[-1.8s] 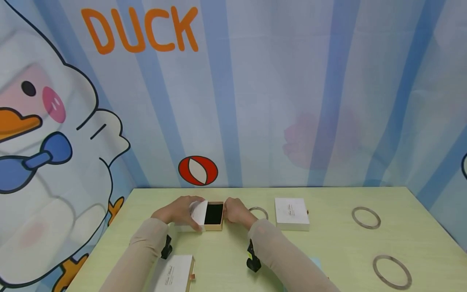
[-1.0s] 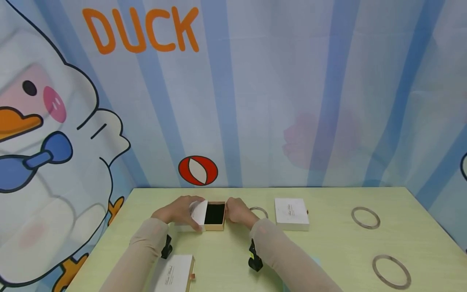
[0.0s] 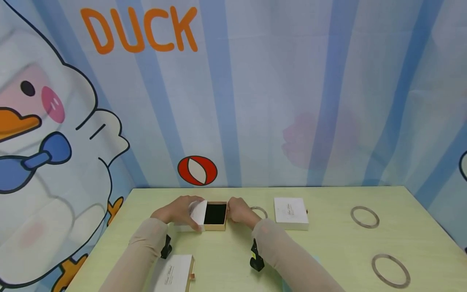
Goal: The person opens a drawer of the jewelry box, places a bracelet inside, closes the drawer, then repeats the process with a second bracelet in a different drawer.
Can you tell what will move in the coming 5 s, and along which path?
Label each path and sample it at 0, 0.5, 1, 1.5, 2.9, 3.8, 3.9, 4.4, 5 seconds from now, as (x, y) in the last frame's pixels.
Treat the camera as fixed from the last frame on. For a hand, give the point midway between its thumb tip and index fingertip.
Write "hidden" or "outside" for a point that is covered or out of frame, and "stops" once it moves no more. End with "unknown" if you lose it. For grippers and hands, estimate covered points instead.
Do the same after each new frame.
right hand: (230, 208) (231, 209) (232, 209) (234, 208) (240, 205) (246, 209) (246, 209) (246, 213) (248, 213)

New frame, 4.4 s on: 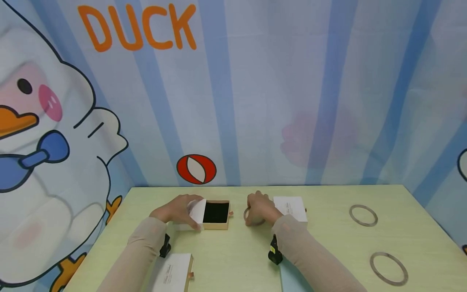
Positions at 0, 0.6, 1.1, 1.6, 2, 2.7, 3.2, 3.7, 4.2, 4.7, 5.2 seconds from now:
silver bangle bracelet: (255, 215) (255, 215) (255, 213) (253, 207) (250, 205) (243, 205) (238, 205) (234, 206) (230, 206) (225, 209) (222, 209)
right hand: (246, 211) (247, 211) (248, 208) (244, 204) (240, 201) (233, 201) (230, 201) (226, 202) (222, 203) (218, 204) (216, 206)

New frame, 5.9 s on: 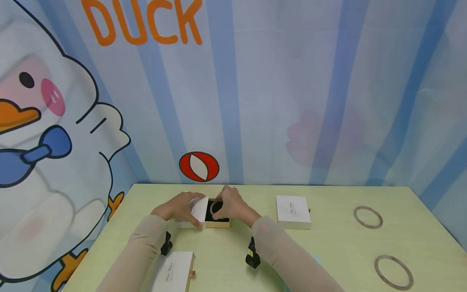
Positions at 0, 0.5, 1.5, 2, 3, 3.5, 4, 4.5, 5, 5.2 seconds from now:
right hand: (216, 206) (213, 206) (212, 208) (211, 208) (219, 195) (230, 196) (236, 201) (236, 208) stops

